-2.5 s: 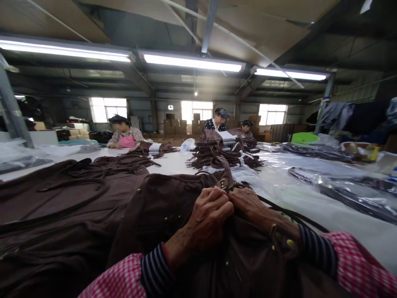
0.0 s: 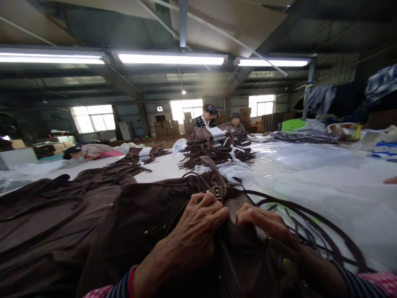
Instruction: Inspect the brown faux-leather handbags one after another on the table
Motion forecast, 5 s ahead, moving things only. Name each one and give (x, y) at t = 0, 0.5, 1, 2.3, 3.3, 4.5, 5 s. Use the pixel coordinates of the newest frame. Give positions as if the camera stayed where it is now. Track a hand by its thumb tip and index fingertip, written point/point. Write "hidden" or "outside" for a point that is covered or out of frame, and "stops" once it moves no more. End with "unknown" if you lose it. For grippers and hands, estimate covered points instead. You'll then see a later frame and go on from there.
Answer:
brown faux-leather handbag with brass studs: (226, 252) (223, 257) (225, 257) (222, 258) (220, 242) (222, 254) (222, 257)
left hand: (207, 238)/(226, 231) (212, 234)/(225, 236) (209, 226)/(225, 230) (204, 228)/(219, 226) (202, 211)/(222, 211) (203, 221)/(218, 228) (205, 221)/(217, 227)
right hand: (248, 230)/(252, 237) (242, 225)/(242, 232) (239, 226)/(240, 233) (242, 223)/(238, 229) (238, 227)/(239, 228) (318, 221)/(311, 222) (323, 218)/(318, 222)

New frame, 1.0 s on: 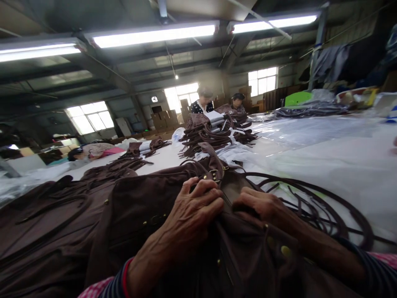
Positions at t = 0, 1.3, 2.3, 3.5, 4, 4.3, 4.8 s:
brown faux-leather handbag with brass studs: (225, 240) (221, 241) (219, 226) (222, 237) (222, 239) stops
left hand: (207, 212)/(223, 214) (202, 214)/(218, 211) (200, 198)/(221, 195) (201, 208)/(217, 213) stops
right hand: (238, 209)/(239, 216) (240, 207)/(237, 213) (235, 211)/(238, 211) (321, 195)/(314, 196) (327, 192)/(321, 196) (318, 190)/(320, 197) (320, 167)/(323, 173)

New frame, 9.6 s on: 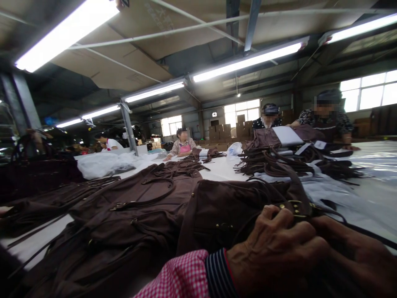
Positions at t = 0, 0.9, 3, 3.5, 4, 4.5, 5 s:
brown faux-leather handbag with brass studs: (301, 258) (321, 297) (303, 277) (311, 276) (299, 266) (296, 261) (291, 255)
left hand: (322, 265)/(320, 251) (288, 249)/(324, 264) outside/(325, 261) (348, 268)/(339, 253) (314, 235)/(287, 227) (295, 227)/(294, 224) (292, 220)/(299, 220)
right hand: (311, 240)/(309, 238) (351, 285)/(334, 265) (319, 240)/(314, 243) unknown

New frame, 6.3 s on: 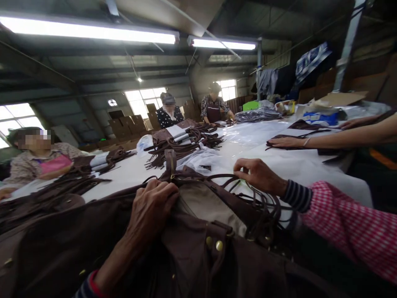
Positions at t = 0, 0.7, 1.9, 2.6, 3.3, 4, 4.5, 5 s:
right hand: (236, 174)/(235, 177) (257, 185)/(261, 190) (250, 183)/(249, 185) (252, 190)/(251, 188) (259, 191)/(261, 193) (252, 189)/(256, 193) (250, 190)/(252, 191) (251, 189)/(255, 191)

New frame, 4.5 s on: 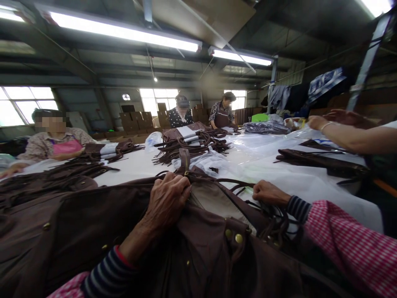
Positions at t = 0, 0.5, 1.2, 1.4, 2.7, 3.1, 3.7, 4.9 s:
left hand: (190, 187)/(188, 191) (190, 187)/(187, 191) (191, 187)/(188, 191) (190, 187)/(188, 191) (184, 189)/(184, 193) (184, 189)/(184, 193) (185, 189)/(185, 193) (185, 198)/(190, 194)
right hand: (256, 198)/(258, 199) (258, 196)/(262, 199) (266, 194)/(260, 188) (267, 190)/(262, 183) (207, 199)/(208, 203) (203, 201)/(204, 203) (202, 201)/(203, 203) (195, 197)/(196, 200)

